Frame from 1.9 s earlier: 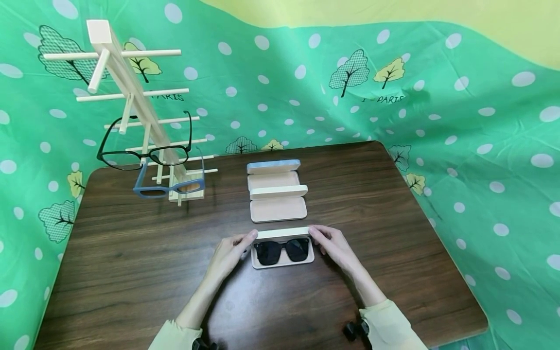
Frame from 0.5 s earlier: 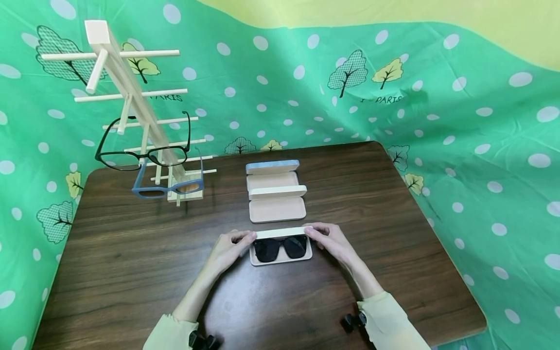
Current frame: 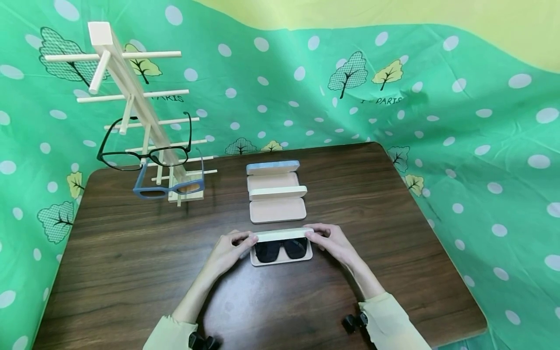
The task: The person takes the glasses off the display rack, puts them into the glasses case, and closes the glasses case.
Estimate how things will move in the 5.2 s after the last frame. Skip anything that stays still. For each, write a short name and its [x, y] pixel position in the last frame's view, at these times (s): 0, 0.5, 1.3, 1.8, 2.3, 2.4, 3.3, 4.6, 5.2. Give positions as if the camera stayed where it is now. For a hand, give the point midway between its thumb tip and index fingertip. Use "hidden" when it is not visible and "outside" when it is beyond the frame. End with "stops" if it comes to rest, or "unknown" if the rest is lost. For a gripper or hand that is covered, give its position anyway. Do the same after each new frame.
left hand: [264, 238] [263, 239] [263, 242] [263, 242] [264, 245] [264, 245] [264, 247] [265, 254] [265, 254]
right hand: [314, 232] [314, 234] [314, 237] [314, 238] [314, 239] [315, 239] [314, 242] [314, 249] [314, 251]

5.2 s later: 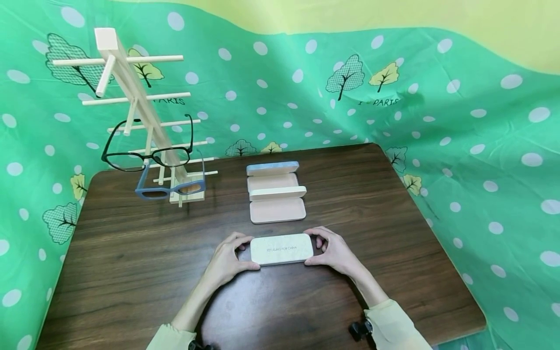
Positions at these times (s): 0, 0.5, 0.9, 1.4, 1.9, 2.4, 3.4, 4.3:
pale green glasses case: [282, 249] [260, 252] stops
left hand: [265, 254] [258, 247] [243, 235] [226, 226] [214, 215] [205, 205] [177, 185] [111, 161]
right hand: [313, 250] [313, 239] [310, 223] [296, 202] [281, 190] [263, 180] [226, 161] [205, 153]

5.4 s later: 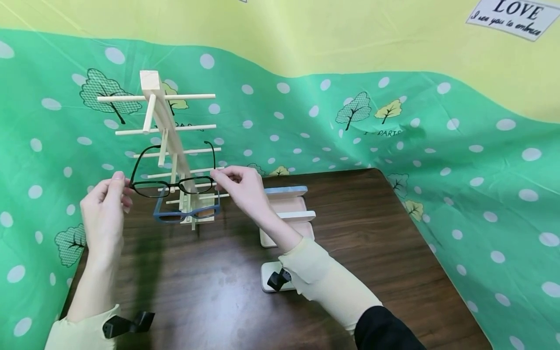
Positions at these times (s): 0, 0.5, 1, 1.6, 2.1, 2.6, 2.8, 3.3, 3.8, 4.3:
black-framed clear glasses: [173, 185] [173, 185] [173, 187] [175, 191] [182, 200] [193, 209] [199, 212] [217, 212] [242, 212] [255, 213]
left hand: [132, 180] [142, 180] [140, 181] [139, 186] [145, 196] [154, 207] [162, 210] [180, 212] [208, 211] [223, 213]
right hand: [219, 177] [216, 177] [219, 177] [223, 181] [232, 187] [242, 191] [247, 193] [264, 196] [286, 197] [296, 200]

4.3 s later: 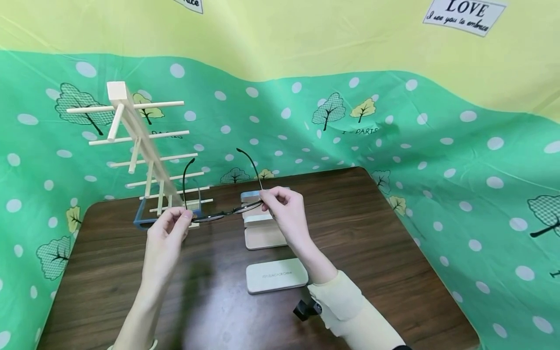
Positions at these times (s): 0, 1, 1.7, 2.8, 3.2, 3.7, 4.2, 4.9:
black-framed clear glasses: [227, 213] [239, 219] [246, 221] [251, 223] stops
left hand: [196, 214] [212, 218] [221, 218] [224, 215] [227, 216] [230, 217] [232, 219] [233, 222]
right hand: [269, 198] [278, 205] [284, 206] [289, 207] stops

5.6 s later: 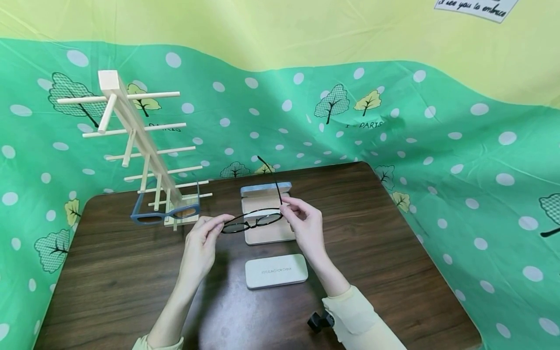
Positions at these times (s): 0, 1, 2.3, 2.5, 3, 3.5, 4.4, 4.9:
right hand: [289, 203] [288, 205] [286, 209] [286, 211] [285, 214] [282, 217] [283, 221] [284, 223]

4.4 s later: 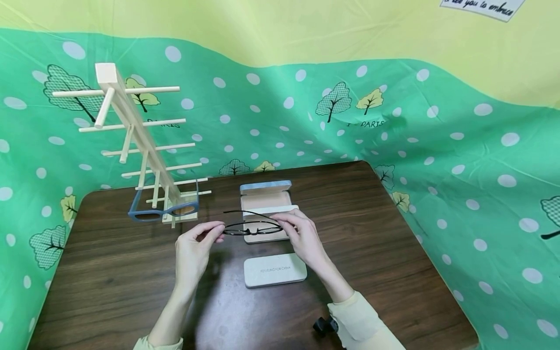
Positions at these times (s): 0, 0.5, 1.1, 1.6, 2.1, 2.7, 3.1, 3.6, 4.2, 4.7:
black-framed clear glasses: [253, 228] [254, 228] [257, 228] [258, 229] [258, 231] [259, 231] [262, 230] [267, 230] stops
left hand: [230, 226] [231, 228] [233, 230] [234, 230] [235, 230] [236, 230] [241, 228] [247, 227] stops
right hand: [283, 220] [284, 222] [287, 221] [291, 221] [293, 220] [293, 222] [298, 221] stops

